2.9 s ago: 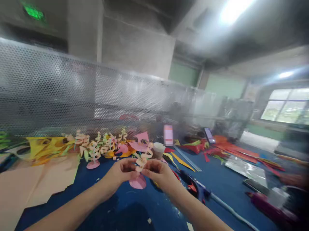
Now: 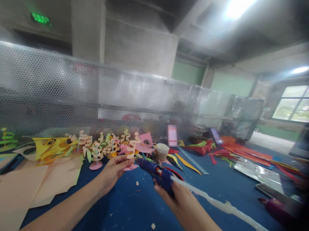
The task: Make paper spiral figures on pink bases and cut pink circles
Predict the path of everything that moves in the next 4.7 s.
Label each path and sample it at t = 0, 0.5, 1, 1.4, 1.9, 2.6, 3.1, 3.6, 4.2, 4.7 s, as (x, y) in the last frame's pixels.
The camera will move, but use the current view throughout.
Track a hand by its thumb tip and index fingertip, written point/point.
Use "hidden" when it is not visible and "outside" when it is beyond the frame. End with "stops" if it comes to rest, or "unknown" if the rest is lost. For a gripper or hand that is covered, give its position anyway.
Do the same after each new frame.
blue hot glue gun: (159, 173) (159, 173) (158, 176) (157, 175) (163, 173) (159, 174) (160, 175) (164, 173) (203, 169) (200, 174)
right hand: (156, 187)/(155, 188) (156, 187)/(156, 188) (156, 187)/(157, 173) (157, 188)/(158, 173) (162, 184)/(160, 186) (158, 188)/(158, 182) (159, 187)/(158, 187) (163, 184)/(163, 189) (198, 172)/(196, 187) unknown

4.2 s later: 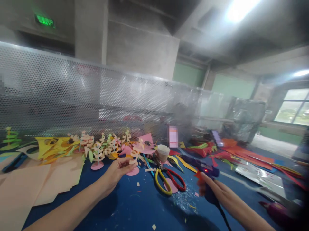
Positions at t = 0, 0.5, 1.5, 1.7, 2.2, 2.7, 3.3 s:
peach paper spiral figure on pink base: (135, 158) (134, 158) (125, 159) (128, 157) (123, 155) stops
blue hot glue gun: (204, 171) (201, 176) (195, 189) stops
left hand: (137, 164)/(138, 164) (136, 166)/(133, 160) (124, 166)/(123, 157) (117, 163)/(117, 155) (110, 160)/(115, 158) (110, 160)/(115, 159) (111, 161)/(118, 160)

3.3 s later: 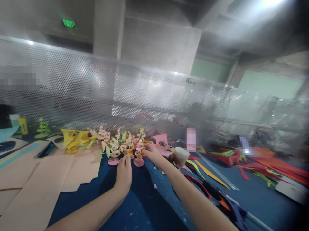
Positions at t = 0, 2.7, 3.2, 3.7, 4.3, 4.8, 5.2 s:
folded peach paper sheet: (75, 175) (75, 175) (57, 175) (81, 170) (108, 202) stops
scissors with yellow and red handles: (190, 182) (183, 184) stops
left hand: (129, 157)/(134, 158) (49, 155)/(63, 145) (49, 179)/(71, 162) (89, 152)/(95, 155) (108, 184)/(121, 192) stops
right hand: (139, 148)/(138, 146) (184, 185)/(179, 189) (192, 191)/(185, 189) (191, 193)/(184, 191) (187, 184)/(190, 191) (187, 184)/(185, 184) (189, 187)/(183, 186)

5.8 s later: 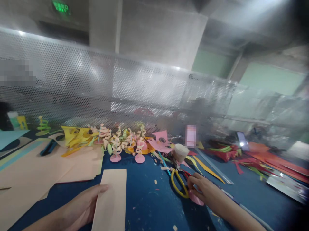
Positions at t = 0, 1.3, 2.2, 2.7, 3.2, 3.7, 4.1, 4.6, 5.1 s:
folded peach paper sheet: (112, 200) (114, 190) (98, 181) (107, 193) (104, 199) stops
pink paper circle: (196, 198) (135, 189) stops
left hand: (114, 185)/(126, 192) (110, 174)/(121, 178) (114, 186)/(120, 181) unknown
right hand: (193, 189)/(189, 192) (139, 177)/(139, 177) (121, 176)/(121, 180) (135, 185)/(133, 195) (134, 187)/(131, 203) (134, 189)/(132, 200) (132, 191)/(131, 203) (132, 191)/(131, 201) (131, 193)/(132, 202)

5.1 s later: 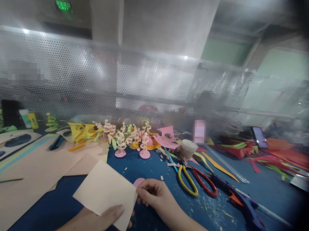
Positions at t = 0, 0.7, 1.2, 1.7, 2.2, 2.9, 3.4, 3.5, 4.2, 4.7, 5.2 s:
folded peach paper sheet: (107, 193) (107, 193) (108, 193) (112, 189) (124, 177) (122, 180) (122, 178) (123, 178) (122, 182) (124, 183) (125, 181)
left hand: (126, 202)/(131, 210) (127, 203)/(132, 213) (127, 203)/(131, 208) (126, 201)/(132, 205) (122, 189)/(128, 185) (131, 212)/(135, 201) (127, 208)/(131, 208) (127, 209)/(132, 211) (126, 210)/(122, 223) (130, 211)/(130, 218) (127, 209)/(122, 230)
right hand: (135, 189)/(136, 197) (134, 194)/(141, 197) (135, 190)/(137, 198) (134, 192)/(143, 198) (132, 196)/(138, 200) (127, 206)/(129, 205) (127, 201)/(133, 208) (127, 201)/(134, 208) (126, 205)/(130, 211) (127, 203)/(133, 212) (128, 206)/(130, 211)

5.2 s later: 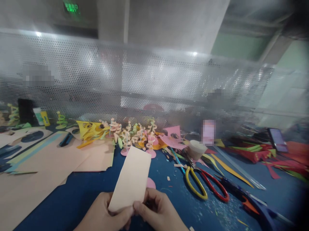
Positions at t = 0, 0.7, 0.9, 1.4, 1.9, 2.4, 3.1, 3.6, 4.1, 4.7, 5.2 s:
folded peach paper sheet: (131, 180) (133, 183) (133, 184) (133, 186) (132, 187) (132, 188) (134, 192) (133, 189) (135, 186) (138, 188) (137, 190)
left hand: (134, 207)/(129, 227) (135, 210)/(128, 226) (133, 214)/(131, 227) (135, 213)/(131, 228) (135, 218)/(128, 227) (136, 220)/(131, 230) (134, 226)/outside (141, 217)/outside (139, 208)/(135, 229) (139, 224)/(120, 230) (140, 216)/outside
right hand: (135, 204)/(137, 209) (134, 205)/(131, 204) (133, 207)/(134, 208) (133, 204)/(135, 210) (134, 201)/(136, 207) (135, 199)/(135, 207) (134, 202)/(138, 211) (137, 196)/(141, 207) (137, 192)/(139, 204) (136, 195)/(140, 206) (138, 194)/(140, 205)

